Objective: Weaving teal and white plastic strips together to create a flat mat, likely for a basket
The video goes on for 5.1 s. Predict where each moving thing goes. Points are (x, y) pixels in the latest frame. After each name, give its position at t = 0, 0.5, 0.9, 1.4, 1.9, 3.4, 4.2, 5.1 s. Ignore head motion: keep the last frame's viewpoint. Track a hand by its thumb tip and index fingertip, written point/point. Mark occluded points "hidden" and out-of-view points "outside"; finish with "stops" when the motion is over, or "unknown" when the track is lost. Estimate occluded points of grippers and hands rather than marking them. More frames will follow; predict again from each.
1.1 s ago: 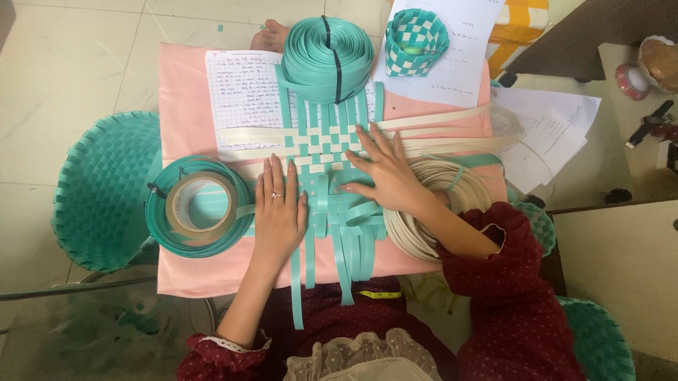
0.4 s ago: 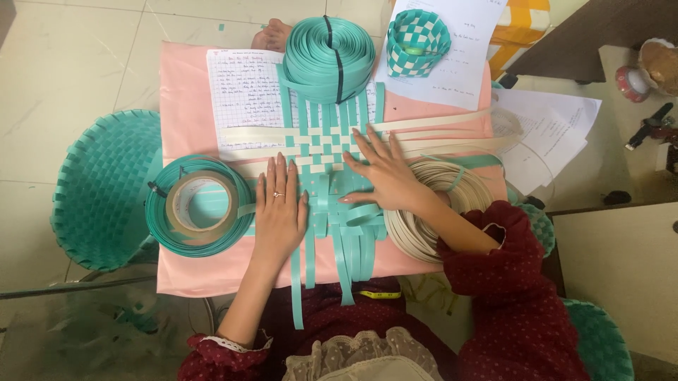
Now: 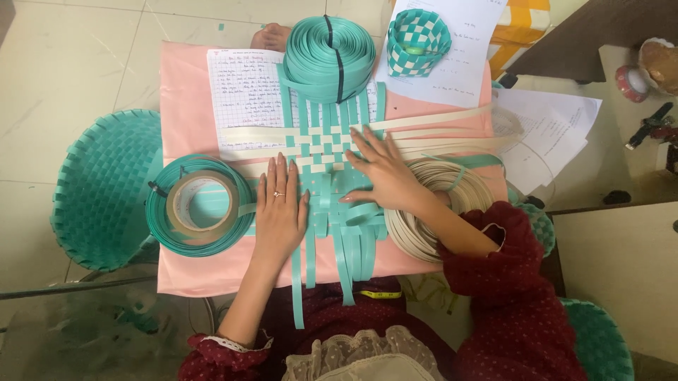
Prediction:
left hand: (306, 192)/(293, 160) (306, 192)/(293, 161) (307, 192)/(293, 160) (306, 192)/(293, 160) (302, 193)/(292, 156) (298, 187)/(292, 134) (303, 170)/(289, 132) (315, 170)/(285, 141)
right hand: (342, 201)/(347, 153) (341, 195)/(359, 150) (344, 195)/(361, 155) (341, 195)/(356, 141) (344, 195)/(354, 150) (343, 191)/(348, 132) stops

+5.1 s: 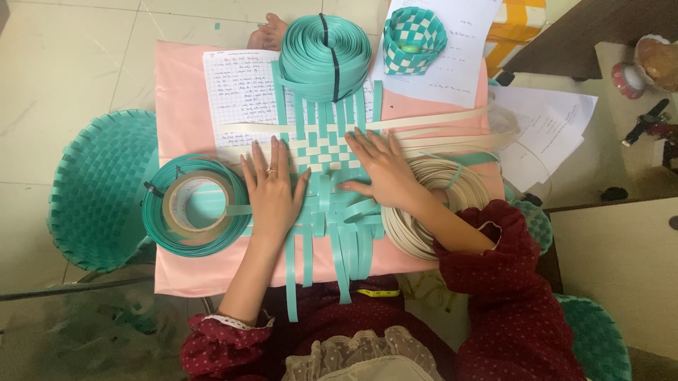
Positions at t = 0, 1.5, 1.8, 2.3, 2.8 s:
left hand: (311, 171)/(282, 142) (302, 167)/(283, 138) (318, 155)/(291, 123) (318, 162)/(289, 130) (331, 166)/(311, 129)
right hand: (341, 187)/(345, 134) (334, 188)/(338, 120) (335, 189)/(339, 128) stops

